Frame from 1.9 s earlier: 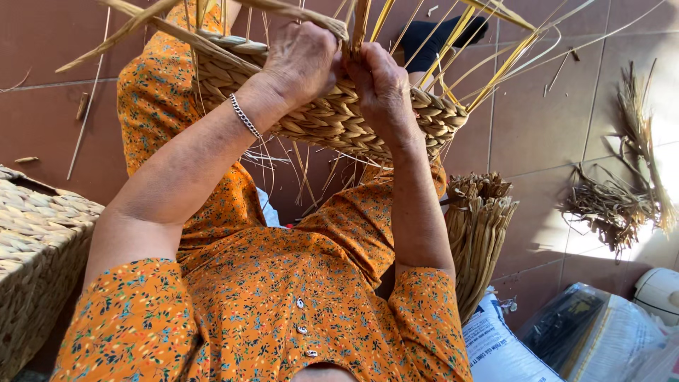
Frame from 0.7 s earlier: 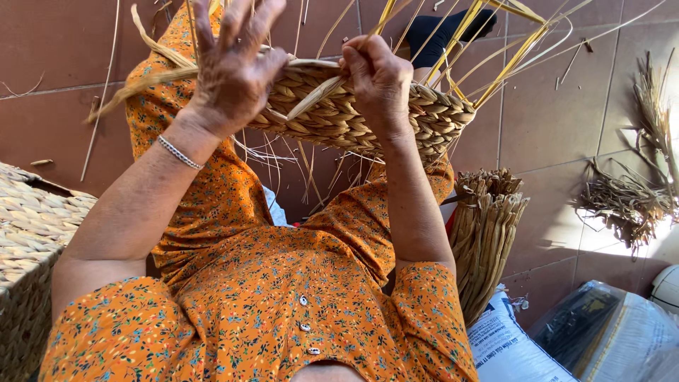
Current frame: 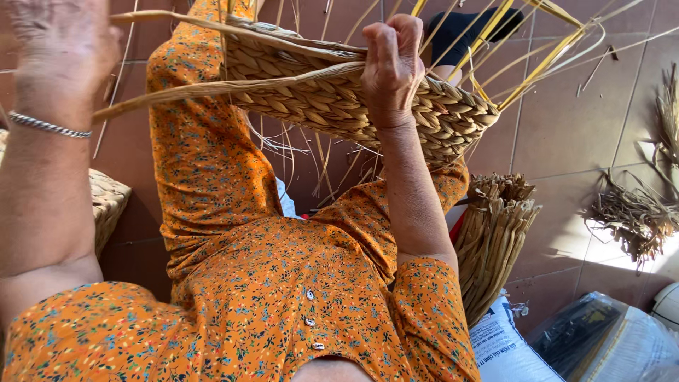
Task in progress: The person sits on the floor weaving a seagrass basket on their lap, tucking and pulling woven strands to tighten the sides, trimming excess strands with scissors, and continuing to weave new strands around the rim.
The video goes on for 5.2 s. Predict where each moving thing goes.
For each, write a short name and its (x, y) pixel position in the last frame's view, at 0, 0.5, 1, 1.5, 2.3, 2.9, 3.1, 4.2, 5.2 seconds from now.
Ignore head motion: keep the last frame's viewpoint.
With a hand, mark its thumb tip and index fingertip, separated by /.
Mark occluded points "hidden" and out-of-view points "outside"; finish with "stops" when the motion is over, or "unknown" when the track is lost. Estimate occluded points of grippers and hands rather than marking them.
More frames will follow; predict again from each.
partly woven seagrass basket with yellow frame: (345, 98) (363, 110) (363, 104) (350, 104) (356, 103) (358, 106) (359, 109) (348, 111) (364, 103)
long seagrass weaving strand: (212, 89) (277, 75) outside (315, 9) (290, 48) (299, 56) (282, 58) (202, 65) (199, 53)
left hand: (133, 31)/outside (282, 83)/(288, 74) (369, 32)/(380, 10) outside/(303, 18) (261, 52)/(262, 56) (284, 101)/(272, 78) (260, 100)/(261, 89) (296, 66)/(300, 76) (319, 83)/(314, 67)
right hand: (371, 27)/(373, 31) (387, 73)/(388, 58) (389, 61)/(388, 58) (362, 50)/(363, 48) (375, 50)/(374, 53) (374, 48)/(398, 31) (353, 64)/(353, 50) (334, 56)/(334, 49) (363, 43)/(389, 19)

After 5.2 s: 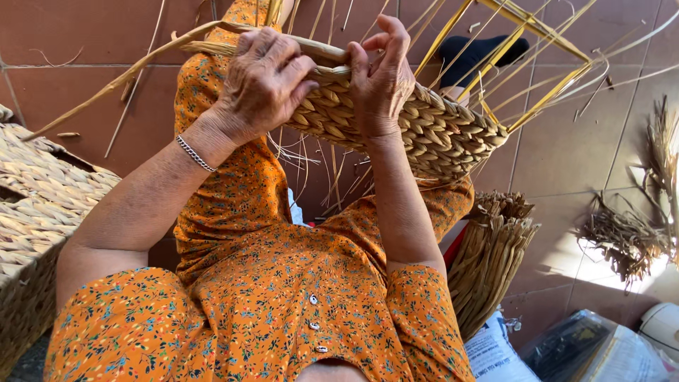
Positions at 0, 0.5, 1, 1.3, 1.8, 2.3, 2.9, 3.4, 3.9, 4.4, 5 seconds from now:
partly woven seagrass basket with yellow frame: (355, 111) (284, 121) (273, 90) (261, 76) (298, 100) (356, 118) (356, 126) (356, 128) (373, 116) (376, 123) (372, 124)
black metal scissors: hidden hidden (397, 212) (399, 199) (425, 203) (460, 208) (362, 97) (368, 87) outside outside outside
long seagrass weaving strand: (180, 42) hidden hidden hidden (141, 9) (159, 19) (171, 64) (187, 54) (179, 52) (190, 59) (183, 62)
left hand: (306, 81)/(302, 62) (229, 119)/(232, 110) (103, 109)/(102, 104) (61, 117)/(61, 117) (48, 60)/(55, 65) (300, 28)/(282, 33) (311, 43)/(302, 49) (324, 17)/(317, 27) (325, 14)/(318, 17) (330, 39)/(323, 37) (325, 45)/(319, 43)
right hand: (353, 41)/(381, 17) (414, 214)/(421, 216) (396, 247)/(400, 245) (394, 199)/(404, 197) (405, 195)/(417, 193) (439, 206)/(467, 182) (362, 128)/(370, 74) (360, 117)/(378, 72) outside outside outside

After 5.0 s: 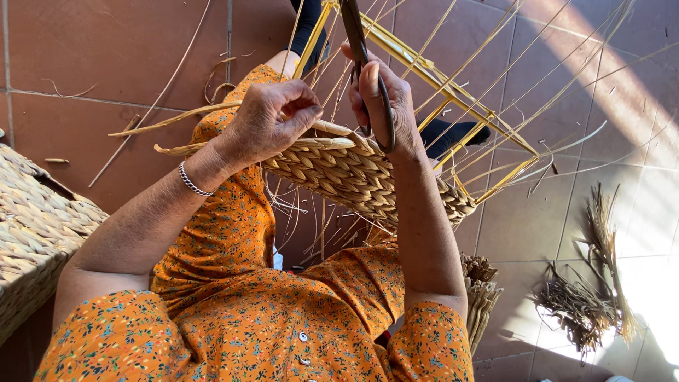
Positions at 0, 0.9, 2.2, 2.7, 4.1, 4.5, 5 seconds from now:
partly woven seagrass basket with yellow frame: (350, 175) (350, 170) (311, 164) (311, 166) (278, 139) (312, 145) (323, 151)
black metal scissors: (362, 62) (374, 41) (355, 195) (351, 187) (399, 214) hidden hidden
long seagrass weaving strand: (202, 109) (197, 106) (216, 94) (216, 94) (194, 67) (182, 53) (180, 47)
left hand: (321, 112)/(316, 110) (305, 103)/(304, 102) (370, 130)/(369, 123) (353, 138)/(349, 137) (161, 62)/(164, 53) (198, 59)/(195, 51) (221, 117)/(218, 102)
right hand: (370, 63)/(347, 46) (376, 45)/(357, 30) (380, 207)/(341, 183) (378, 196)/(332, 178) (389, 213)/(401, 209) (428, 217)/(432, 214) (327, 124)/(323, 98)

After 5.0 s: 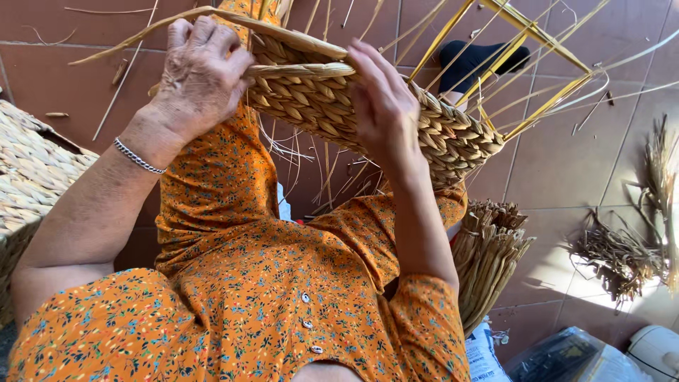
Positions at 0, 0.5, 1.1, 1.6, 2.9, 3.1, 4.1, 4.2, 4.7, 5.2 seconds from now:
partly woven seagrass basket with yellow frame: (355, 111) (374, 124) (377, 122) (378, 120) (380, 127) (379, 123) (383, 128) (381, 129) (375, 121) (373, 116)
long seagrass weaving strand: (202, 11) (231, 8) (196, 66) (247, 109) (343, 13) outside (266, 47) (265, 48) (247, 22) (214, 1)
left hand: (249, 83)/(244, 66) (325, 69)/(332, 56) (298, 12)/(307, 25) (291, 36)/outside (306, 67)/(309, 55) (345, 30)/(339, 8) (269, 49)/(258, 42) (262, 47)/(251, 44) (258, 94)/(246, 77) (290, 44)/(292, 36)
right hand: (363, 87)/(359, 57) (357, 45)/(358, 41) (355, 39)/(358, 34) (337, 57)/(341, 56) (345, 52)/(351, 47) (352, 57)/(356, 48) (332, 47)/(331, 52) (334, 46)/(333, 52) (323, 35)/(322, 33) (326, 33)/(326, 27)

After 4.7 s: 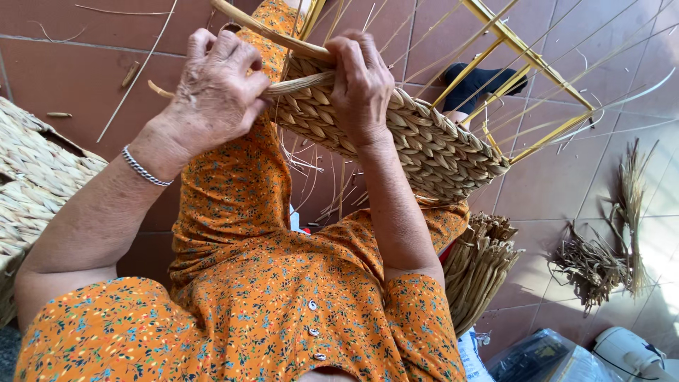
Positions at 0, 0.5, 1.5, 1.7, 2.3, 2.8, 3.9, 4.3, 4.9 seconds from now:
partly woven seagrass basket with yellow frame: (382, 133) (381, 128) (381, 134) (382, 132) (387, 129) (382, 116) stops
long seagrass weaving strand: (265, 31) (238, 11) (184, 63) (183, 58) (225, 55) outside outside outside (379, 138)
left hand: (267, 100)/(257, 83) (303, 53)/(306, 46) (292, 48)/(291, 7) (288, 38)/(274, 12) (268, 87)/(261, 65) (300, 10)/(305, 6) outside outside (303, 101)/(301, 79)
right hand: (335, 47)/(336, 45) (340, 45)/(340, 39) (324, 48)/(320, 44) (329, 38)/(329, 40) (324, 37)/(329, 39) (337, 29)/(344, 14) (337, 30)/(336, 9) (357, 57)/(356, 41) (326, 41)/(323, 45)

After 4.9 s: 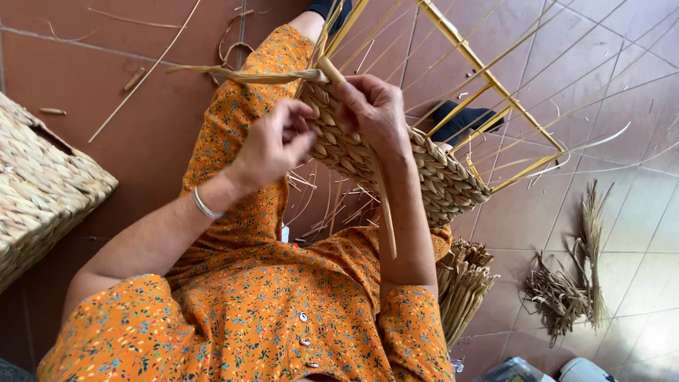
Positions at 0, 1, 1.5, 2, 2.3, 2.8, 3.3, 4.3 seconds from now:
partly woven seagrass basket with yellow frame: (382, 154) (376, 146) (372, 144) (371, 144) (373, 136) (374, 136) (388, 143) (388, 130)
long seagrass weaving strand: (377, 170) (376, 178) (377, 159) (377, 140) (377, 140) (374, 142) (353, 184) (379, 155)
left hand: (314, 132)/(313, 112) (319, 48)/(302, 32) (320, 48)/(315, 61) (325, 54)/(319, 35) (328, 49)/(328, 39) (334, 44)/(337, 31) (348, 47)/(345, 43) outside
right hand: (339, 82)/(335, 85) (344, 82)/(350, 79) (344, 57)/(352, 60) (338, 71)/(349, 66) (356, 61)/(350, 56) (351, 59)/(356, 50) (333, 86)/(320, 63) (396, 149)/(402, 152)

